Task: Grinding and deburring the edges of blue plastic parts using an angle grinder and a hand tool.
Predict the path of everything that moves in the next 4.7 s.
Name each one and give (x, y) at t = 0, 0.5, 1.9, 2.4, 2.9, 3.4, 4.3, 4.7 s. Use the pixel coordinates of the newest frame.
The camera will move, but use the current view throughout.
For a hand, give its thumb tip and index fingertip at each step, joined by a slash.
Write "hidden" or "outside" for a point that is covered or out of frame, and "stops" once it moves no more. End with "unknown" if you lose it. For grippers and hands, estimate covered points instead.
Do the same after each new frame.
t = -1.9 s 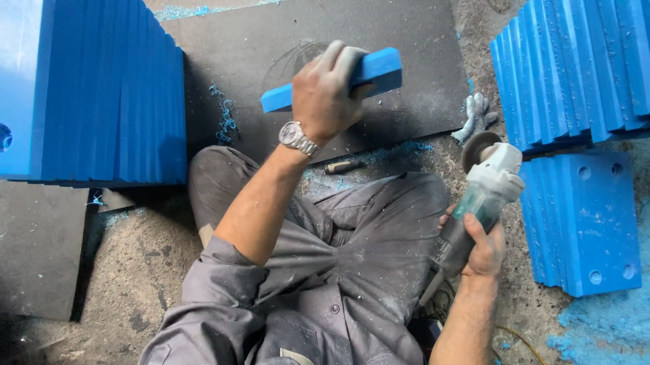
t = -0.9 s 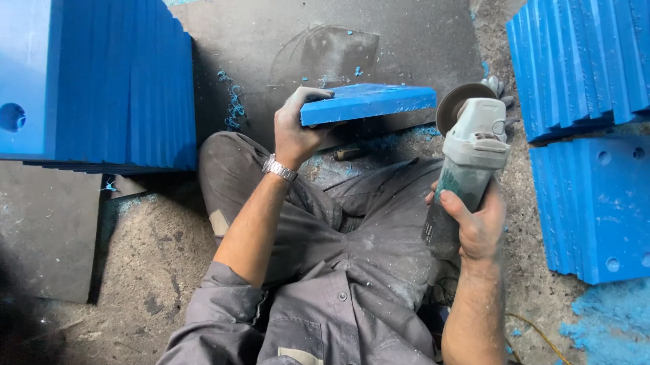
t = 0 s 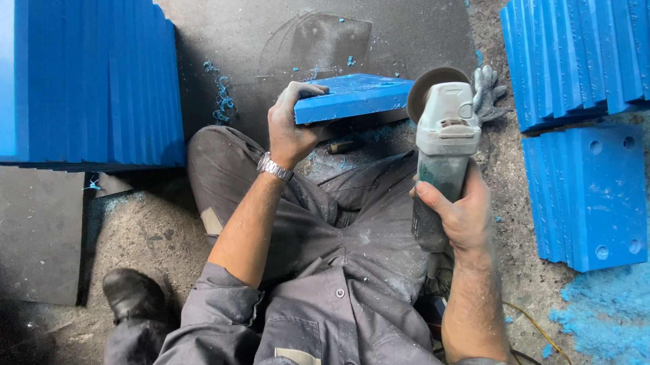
angle grinder: (444, 157) (456, 160) (380, 167) (421, 173) (371, 174) (432, 188) (377, 220) (355, 212)
left hand: (327, 120)/(319, 92) (327, 117)/(322, 94) (328, 116)/(319, 95) (329, 116)/(324, 95) (334, 119)/(324, 97) (327, 121)/(326, 96) (338, 133)/(326, 105) (342, 130)/(330, 110)
right hand: (419, 185)/(435, 157) (428, 182)/(444, 156) (359, 202)/(381, 163) (396, 198)/(411, 171) (355, 212)/(370, 175) (418, 212)/(422, 178) (377, 268)/(372, 214) (355, 258)/(351, 204)

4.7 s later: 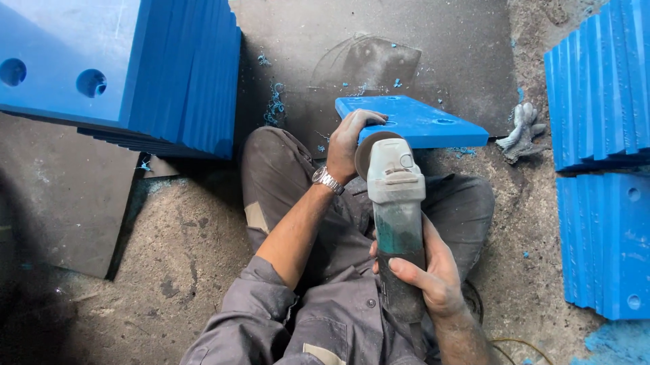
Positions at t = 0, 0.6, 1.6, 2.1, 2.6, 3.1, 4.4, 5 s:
blue plastic plate with four holes: (411, 122) (410, 119) (370, 113) (384, 112) (383, 121) (387, 121) (384, 120) (390, 117)
angle grinder: (397, 220) (496, 217) (496, 229) (492, 193) (486, 170) (477, 167) (458, 165) (457, 162)
left hand: (389, 141)/(380, 121) (379, 148)/(380, 119) (441, 114)/(450, 99) (356, 119)/(360, 91) (332, 122)/(333, 105) (336, 121)/(339, 104) (344, 123)/(348, 88) (343, 119)/(348, 87)
right hand: (396, 263)/(392, 213) (495, 245)/(482, 207) (491, 252)/(488, 220) (473, 209)/(482, 193) (468, 186)/(478, 171) (456, 185)/(469, 169) (437, 177)/(448, 162) (441, 173)/(451, 159)

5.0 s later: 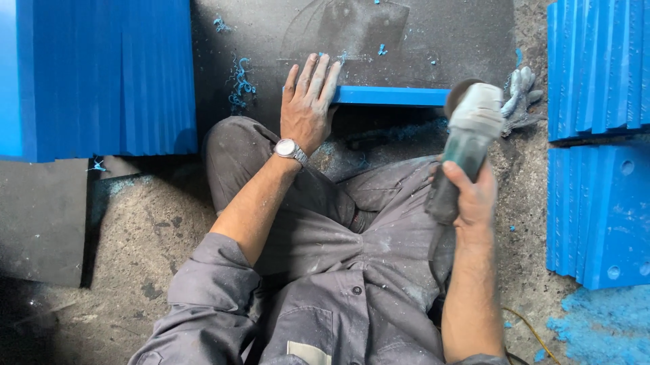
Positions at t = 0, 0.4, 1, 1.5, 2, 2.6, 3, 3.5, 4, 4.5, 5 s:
blue plastic plate with four holes: (388, 97) (391, 101) (427, 106) (427, 100) (427, 98) (428, 98) (430, 97) (430, 99) (431, 100) (427, 102) (394, 76)
angle grinder: (465, 150) (521, 185) (439, 161) (438, 155) (394, 149) (373, 147) (400, 147) (419, 155) (395, 156) (555, 166) (551, 222)
left hand: (333, 100)/(336, 62) (345, 109)/(343, 88) (342, 112)/(337, 80) (346, 111)/(337, 66) (339, 112)/(335, 63) (341, 112)/(337, 67) (340, 109)/(339, 67) (342, 112)/(341, 70) (340, 113)/(347, 80) (342, 108)/(346, 85) (437, 90)/(461, 51)
right hand: (446, 166)/(458, 144) (505, 197)/(515, 176) (423, 183)/(433, 157) (421, 178)/(432, 152) (380, 176)/(396, 143) (361, 176)/(379, 138) (380, 173)/(396, 141) (398, 179)/(410, 151) (388, 176)/(392, 154) (545, 168)/(543, 155) (537, 239)/(542, 208)

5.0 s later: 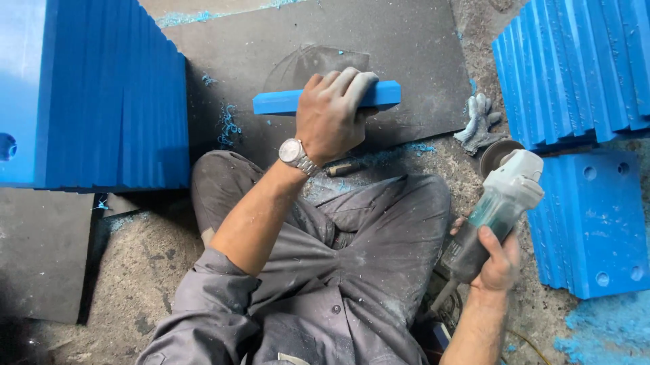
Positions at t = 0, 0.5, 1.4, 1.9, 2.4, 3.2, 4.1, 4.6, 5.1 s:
blue plastic plate with four holes: (327, 99) (333, 109) (346, 138) (335, 104) (362, 124) (341, 115) (345, 119) (340, 130) (334, 134)
angle grinder: (494, 211) (458, 216) (407, 236) (466, 235) (517, 270) (494, 217) (475, 227) stops
hand deburring tool: (342, 168) (342, 168) (342, 168) (342, 168) (342, 168) (342, 168) (342, 168) (371, 157) (404, 143)
left hand: (365, 108)/(371, 75) (349, 125)/(343, 88) (310, 166)/(305, 147) (365, 100)/(366, 80) (415, 137)/(426, 122) (313, 123)/(321, 105) (308, 139)/(320, 115) (314, 157)/(319, 127) (327, 165)/(339, 134)
right hand: (483, 228)/(486, 201) (448, 247)/(446, 210) (395, 272)/(400, 225) (453, 260)/(457, 221) (512, 291)/(510, 260) (471, 238)/(501, 214) (357, 182)/(357, 172) (351, 181)/(351, 181) (395, 149)/(405, 140)

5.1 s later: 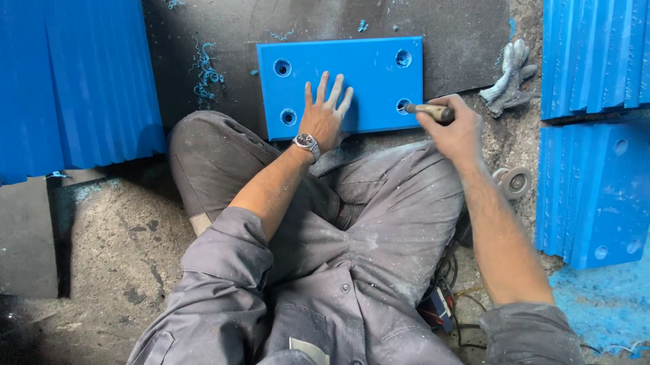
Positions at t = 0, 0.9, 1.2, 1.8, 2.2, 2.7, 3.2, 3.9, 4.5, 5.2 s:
hand deburring tool: (431, 111) (415, 100) (418, 104) (400, 102) (422, 87) (427, 61) (427, 51) (401, 46) (426, 23) (277, 45)
left hand: (332, 126)/(349, 89) (352, 139)/(363, 86) (349, 138)/(363, 88) (347, 127)/(361, 85) (345, 126)/(362, 85) (356, 133)/(363, 82) (348, 123)/(362, 85) (353, 128)/(363, 85) (352, 122)/(363, 84) (348, 126)/(354, 84)
right hand: (419, 117)/(431, 105) (414, 106)/(416, 100) (417, 110)/(422, 105) (394, 111)/(401, 108) (410, 94)/(423, 90) (422, 66)/(430, 58) (421, 55)/(429, 50) (398, 49)/(409, 36) (421, 25)/(430, 25) (281, 51)/(279, 41)

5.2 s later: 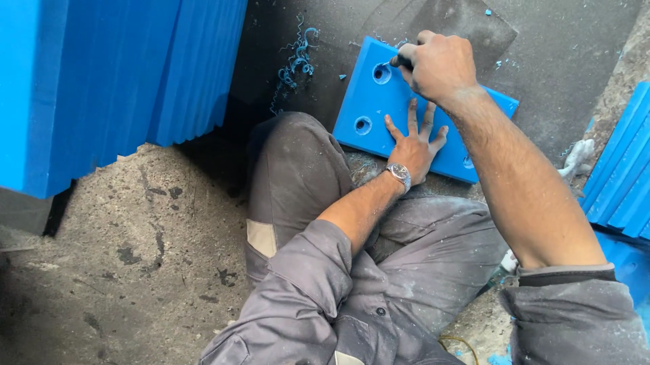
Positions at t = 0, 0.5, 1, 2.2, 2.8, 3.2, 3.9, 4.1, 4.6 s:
blue plastic plate with four holes: (424, 111) (424, 111) (424, 111) (424, 111) (424, 111) (424, 111) (424, 111) (437, 96) (429, 104)
hand deburring tool: (401, 62) (399, 83) (376, 67) (387, 117) (367, 114) (380, 97) (395, 110) (459, 106) (486, 156)
left hand: (420, 166)/(447, 130) (424, 161)/(441, 135) (423, 162)/(444, 133) (417, 169)/(421, 156) (424, 142)/(424, 121) (425, 165)/(428, 148) (425, 158)/(429, 145) (423, 141)/(425, 116) (383, 97)/(350, 79)
right hand: (402, 69)/(403, 57) (392, 85)/(402, 87) (379, 60)/(392, 52) (381, 123)/(390, 119) (362, 122)/(374, 122) (374, 106)/(387, 100) (395, 112)/(391, 120) (459, 117)/(461, 112) (474, 152)/(474, 162)

